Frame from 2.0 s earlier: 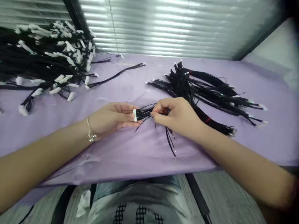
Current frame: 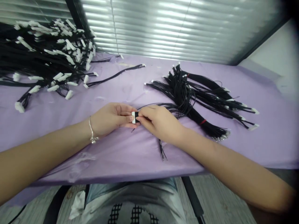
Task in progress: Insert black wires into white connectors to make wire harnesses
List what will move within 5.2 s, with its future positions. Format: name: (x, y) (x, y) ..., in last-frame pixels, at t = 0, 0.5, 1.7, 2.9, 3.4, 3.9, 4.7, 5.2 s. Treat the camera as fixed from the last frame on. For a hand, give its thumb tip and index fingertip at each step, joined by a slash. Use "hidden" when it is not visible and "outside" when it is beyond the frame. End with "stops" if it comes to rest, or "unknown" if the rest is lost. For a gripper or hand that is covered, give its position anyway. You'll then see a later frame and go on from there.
black wire harness with white connectors: (137, 116) (146, 111) (137, 112) (151, 99) (151, 96) (146, 92) (200, 64) (211, 53)
left hand: (139, 121)/(141, 115) (135, 114)/(138, 111) (134, 117)/(139, 113) (127, 101)/(132, 90) (130, 103)/(141, 95) (160, 121)/(146, 99) (142, 124)/(145, 119) (177, 94)/(173, 74)
right hand: (139, 118)/(140, 123) (154, 126)/(151, 127) (139, 117)/(138, 117) (163, 104)/(160, 105) (145, 105)/(147, 97) (139, 94)/(144, 100) (194, 60)/(191, 66) (206, 52)/(200, 63)

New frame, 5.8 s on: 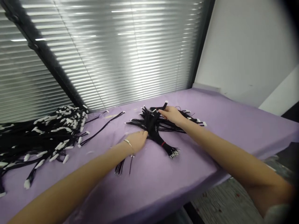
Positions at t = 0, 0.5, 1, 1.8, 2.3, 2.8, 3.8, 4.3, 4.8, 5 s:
black wire harness with white connectors: (161, 108) (162, 110) (164, 109) (153, 111) stops
partly wired harness with white connectors: (103, 127) (103, 127) (103, 127) (103, 127) (104, 125) (105, 125) (129, 134) (129, 138) (128, 161) (128, 161)
bunch of loose black wires with metal tips: (132, 151) (135, 145) (135, 146) (129, 173) (123, 155) (127, 165) (123, 173) (117, 169) (124, 168) (124, 168)
left hand: (146, 139)/(145, 137) (145, 140)/(143, 141) (144, 146)/(139, 151) (114, 156)/(115, 168) (87, 142)/(83, 147) (87, 134)/(83, 129) (106, 149)/(107, 148) (108, 154)/(110, 152) (113, 165)/(115, 162) (114, 164)/(115, 162)
right hand: (159, 110)/(163, 115) (161, 112)/(162, 115) (161, 111)/(162, 114) (129, 170)/(129, 170) (118, 171)/(115, 152) (126, 171)/(119, 172) (121, 177)/(123, 178) (115, 174)/(116, 175) (122, 159)/(124, 164) (124, 159)/(125, 164)

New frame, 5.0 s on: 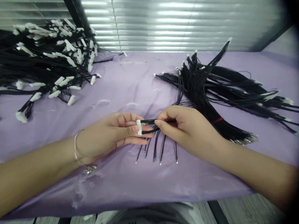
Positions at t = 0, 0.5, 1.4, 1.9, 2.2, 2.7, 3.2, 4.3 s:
right hand: (160, 123)/(162, 131) (159, 124)/(161, 130) (159, 127)/(163, 132) (159, 127)/(161, 133) (159, 127)/(161, 133) (159, 127)/(161, 133) (156, 128)/(160, 133) (153, 126)/(158, 134)

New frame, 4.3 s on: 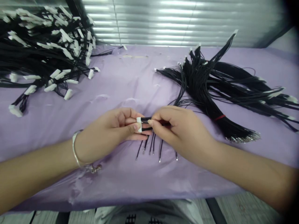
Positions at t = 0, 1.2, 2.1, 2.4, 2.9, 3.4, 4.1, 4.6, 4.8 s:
partly wired harness with white connectors: (148, 123) (145, 123) (146, 120) (149, 120) (150, 124) (149, 124) (155, 121) (147, 125) (144, 126)
left hand: (146, 124)/(147, 123) (142, 124)/(145, 119) (141, 123)/(142, 116) (146, 121)/(148, 117) (146, 125)/(145, 119) (144, 125)/(147, 119) (144, 125)/(148, 118) (146, 125)/(148, 121) (148, 129)/(146, 124)
right hand: (152, 122)/(158, 131) (155, 137)/(147, 133) (151, 146)/(153, 143) (154, 132)/(154, 132) (155, 124)/(158, 130) (155, 126)/(158, 130) (159, 117)/(157, 121) (152, 130)/(156, 135) (150, 131)/(153, 137)

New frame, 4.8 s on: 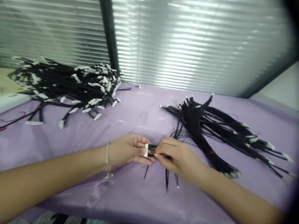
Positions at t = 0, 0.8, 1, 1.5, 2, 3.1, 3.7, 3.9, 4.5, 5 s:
partly wired harness with white connectors: (153, 149) (161, 148) (160, 146) (162, 147) (156, 146) (156, 147) (155, 148) (154, 147) (161, 146) (164, 145)
left hand: (156, 152)/(154, 148) (154, 150)/(157, 145) (150, 148)/(156, 144) (152, 148)/(157, 145) (152, 147)/(157, 147) (152, 149)/(157, 147) (153, 150)/(156, 148) (153, 150)/(154, 148) stops
right hand: (157, 155)/(158, 160) (168, 151)/(163, 149) (170, 162)/(163, 164) (170, 174)/(173, 177) (162, 152)/(161, 153) (160, 152)/(161, 156) (158, 151)/(159, 156) (155, 150)/(156, 156) (170, 165)/(172, 168) (172, 163)/(173, 165)

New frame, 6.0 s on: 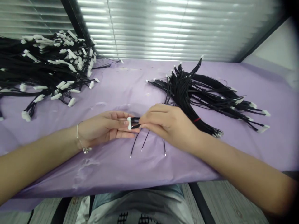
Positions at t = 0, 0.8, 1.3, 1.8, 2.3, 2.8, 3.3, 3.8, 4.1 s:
partly wired harness with white connectors: (137, 121) (139, 125) (137, 124) (136, 124) (137, 125) (139, 123) (137, 125) (136, 124) (145, 120)
right hand: (143, 125)/(142, 127) (141, 128)/(145, 133) (144, 127)/(144, 134) (139, 127)/(143, 134) (144, 135)/(143, 136) (145, 131)/(144, 132) (143, 128)/(145, 132) (140, 126)/(141, 125) (157, 118)/(154, 122)

